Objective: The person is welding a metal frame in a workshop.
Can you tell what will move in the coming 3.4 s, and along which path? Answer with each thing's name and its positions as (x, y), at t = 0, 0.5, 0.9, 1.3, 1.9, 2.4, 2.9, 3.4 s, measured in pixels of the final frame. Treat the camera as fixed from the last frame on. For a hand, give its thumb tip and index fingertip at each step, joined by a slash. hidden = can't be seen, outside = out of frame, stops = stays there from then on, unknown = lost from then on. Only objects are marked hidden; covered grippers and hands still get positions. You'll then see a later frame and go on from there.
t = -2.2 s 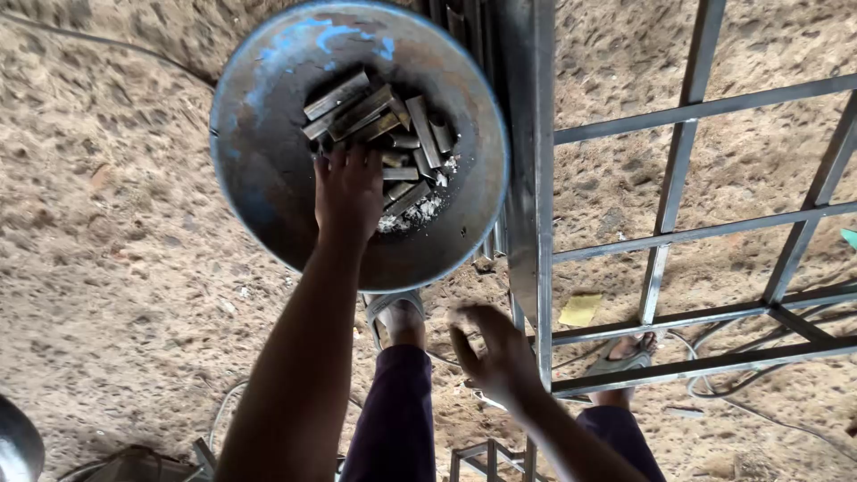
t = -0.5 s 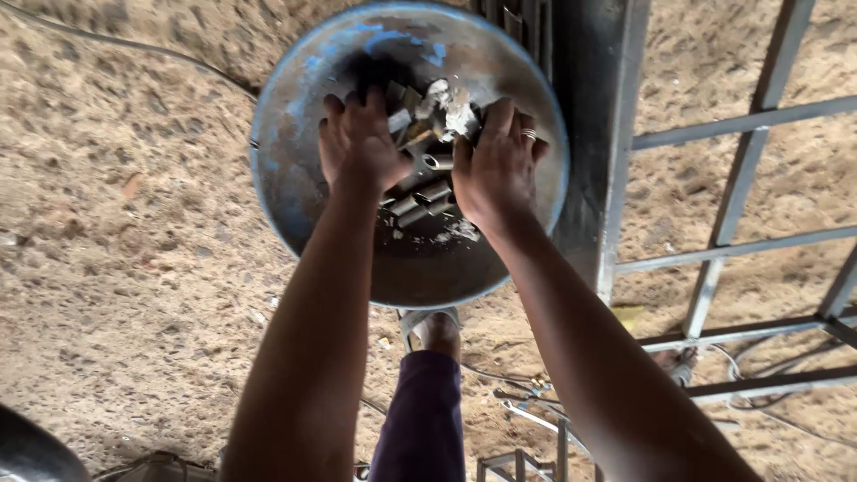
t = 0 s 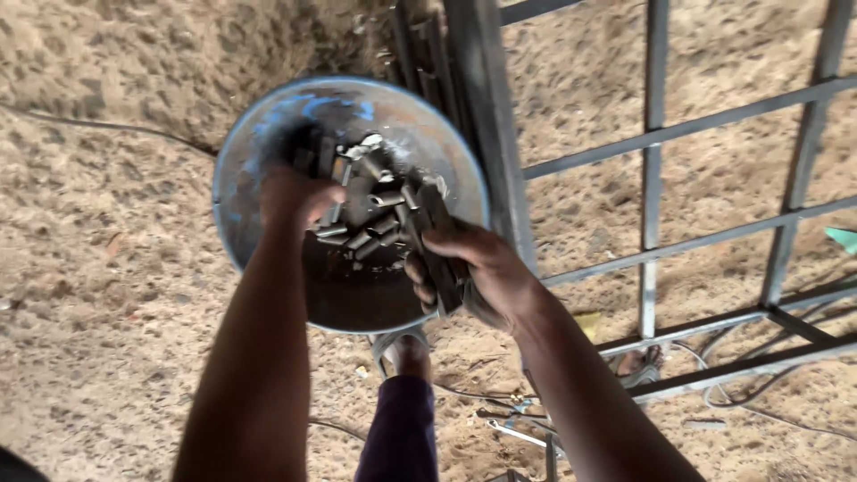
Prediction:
bundle of square steel tube pieces: (311, 163) (291, 282) (453, 416) outside (488, 452) (737, 418) outside outside
handful of square steel tube pieces: (434, 248) (503, 409) (553, 475) outside (591, 448) (833, 457) hidden hidden
left hand: (340, 197)/(312, 201) (325, 288)/(323, 263) (523, 462)/(497, 409) outside outside/(547, 468) outside/(804, 418) outside outside/(603, 475)
right hand: (430, 235)/(415, 239) (503, 432)/(500, 415) outside/(542, 427) outside (604, 480)/(583, 431) outside/(829, 411) outside outside

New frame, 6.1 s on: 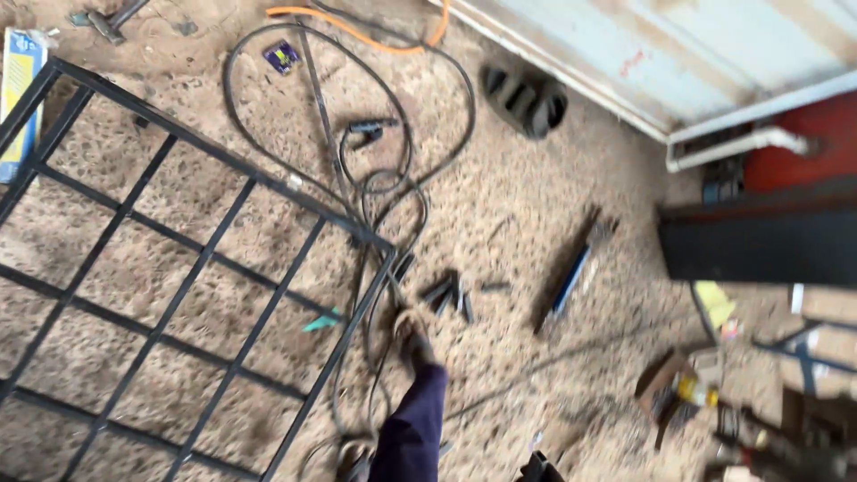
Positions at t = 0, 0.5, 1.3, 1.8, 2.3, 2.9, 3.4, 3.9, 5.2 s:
bundle of square steel tube pieces: (449, 295) (449, 295) (449, 295) (449, 295) hidden hidden hidden (462, 255) (489, 228)
handful of square steel tube pieces: hidden (618, 296) (496, 225) (469, 232) (499, 207) (519, 207) (520, 205) (512, 218) hidden

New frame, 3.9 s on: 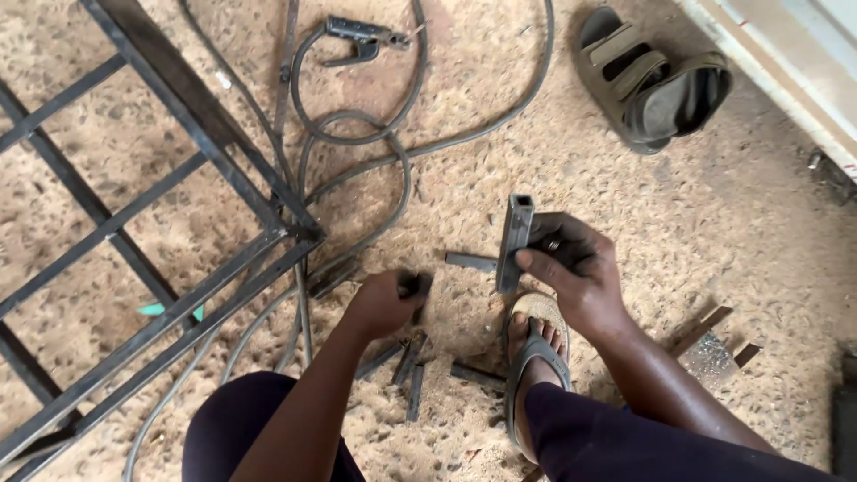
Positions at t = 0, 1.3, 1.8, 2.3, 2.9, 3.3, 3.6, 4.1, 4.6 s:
bundle of square steel tube pieces: (416, 292) (466, 252) (460, 257) (438, 261) (385, 254) (267, 246) (271, 258) (345, 257) (359, 261)
short dark square steel tube: (379, 359) (379, 359) hidden hidden hidden (341, 363) (362, 311) (360, 245) (367, 255)
left hand: (424, 310)/(417, 294) (465, 249)/(463, 241) (456, 251)/(461, 245) (434, 238)/(461, 249) (381, 243)/(396, 238) (284, 233)/(289, 230) (291, 249)/(299, 247) (352, 247)/(357, 242) (365, 259)/(369, 246)
right hand: (525, 257)/(525, 234) (494, 254)/(492, 216) (476, 315)/(465, 202) (449, 310)/(432, 221) (410, 338)/(396, 216) (370, 369)/(349, 347) (378, 328)/(370, 305) (387, 261)/(387, 241) (397, 280)/(390, 242)

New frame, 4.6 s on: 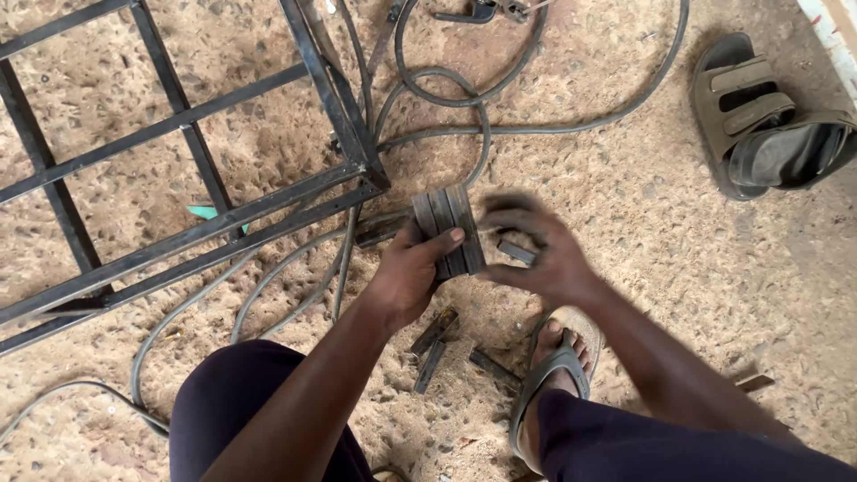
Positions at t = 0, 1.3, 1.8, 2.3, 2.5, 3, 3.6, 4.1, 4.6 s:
bundle of square steel tube pieces: (447, 232) (434, 217) (403, 198) (403, 199) (408, 201) (415, 207) (396, 200) (383, 199) (415, 208)
short dark square steel tube: (465, 228) (494, 237) (446, 350) (446, 350) (446, 350) (446, 350) (433, 363) (428, 314) (476, 259)
short square steel tube: (434, 331) (434, 331) (423, 331) (452, 297) (473, 284) (493, 275) hidden hidden (477, 328)
left hand: (456, 231)/(455, 219) (455, 227)/(445, 220) (427, 206)/(418, 191) (423, 204)/(414, 188) (428, 206)/(427, 193) (428, 211)/(421, 194) (411, 207)/(413, 192) (393, 196)/(403, 186) (425, 201)/(427, 194)
right hand: (481, 262)/(483, 221) (480, 286)/(504, 198) (443, 347)/(419, 322) (455, 305)/(451, 293) (482, 298)/(474, 282) (501, 293)/(477, 272) (428, 362)/(413, 350) (429, 319)/(428, 309) (489, 257)/(473, 246)

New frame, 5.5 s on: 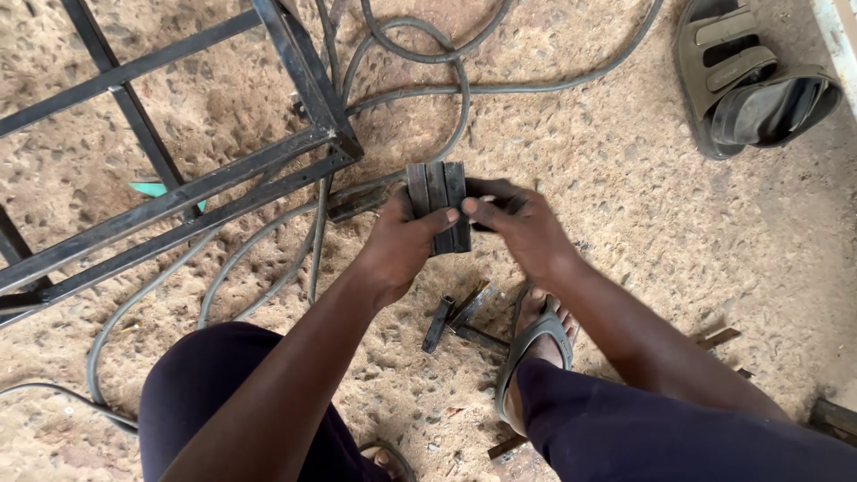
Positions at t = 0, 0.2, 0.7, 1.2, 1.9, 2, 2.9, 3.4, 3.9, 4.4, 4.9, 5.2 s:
bundle of square steel tube pieces: (438, 208) (444, 204) (440, 212) (440, 207) (395, 172) (396, 170) (460, 211) (451, 205) (456, 205) (453, 210) stops
short rusty square steel tube: (481, 339) (481, 339) (481, 339) (481, 339) (462, 326) (467, 322) (503, 197) (519, 203) (515, 205) (486, 210) hidden hidden
left hand: (454, 213)/(447, 198) (452, 209)/(450, 199) (450, 214)/(453, 202) (456, 216)/(450, 194) (415, 177)/(395, 166) (417, 182)/(405, 168) (479, 219)/(460, 185) (471, 216)/(459, 184) (475, 216)/(465, 183) (469, 210)/(450, 183) (468, 214)/(458, 198) (468, 212)/(464, 195)
right hand: (470, 203)/(470, 183) (470, 250)/(484, 140) (464, 267)/(457, 171) (456, 274)/(474, 157) (465, 345)/(470, 324) (467, 334)/(464, 311) (507, 219)/(519, 204) (521, 223)/(508, 198) (510, 221)/(516, 204) (471, 231)/(501, 208) (476, 256)/(498, 202) (479, 290)/(489, 174)

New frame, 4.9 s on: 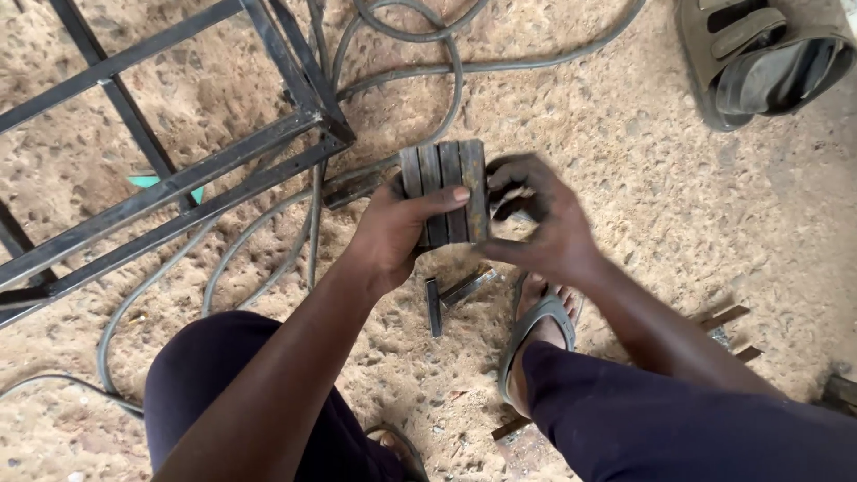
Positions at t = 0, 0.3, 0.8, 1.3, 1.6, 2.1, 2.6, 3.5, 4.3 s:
bundle of square steel tube pieces: (445, 193) (448, 193) (454, 204) (394, 160) (287, 125) (263, 128) (264, 128) (350, 274) (469, 166)
short grey square steel tube: (492, 207) (492, 207) (492, 207) (492, 207) (492, 207) (492, 207) (499, 203) (621, 158) (621, 158)
short square steel tube: (467, 287) (467, 287) (467, 287) (467, 287) (459, 284) (441, 292) (508, 192) hidden hidden
short square steel tube: (434, 307) (434, 307) (434, 307) (434, 307) (434, 307) (428, 311) (508, 196) hidden hidden
short dark square steel tube: (354, 189) (354, 189) (354, 189) (354, 189) (354, 189) (354, 189) (354, 189) (339, 191) (593, 118)
left hand: (463, 195)/(454, 179) (462, 192)/(459, 176) (471, 210)/(465, 184) (432, 179)/(410, 149) (324, 135)/(291, 112) (298, 132)/(258, 112) (304, 133)/(266, 109) (358, 313)/(340, 244) (496, 180)/(457, 158)
right hand: (473, 238)/(494, 182) (476, 272)/(480, 150) (472, 268)/(505, 169) (468, 256)/(472, 212) (467, 297)/(454, 285) (435, 313)/(422, 321) (512, 225)/(507, 179) (358, 200)/(345, 180) (581, 217)/(591, 206)

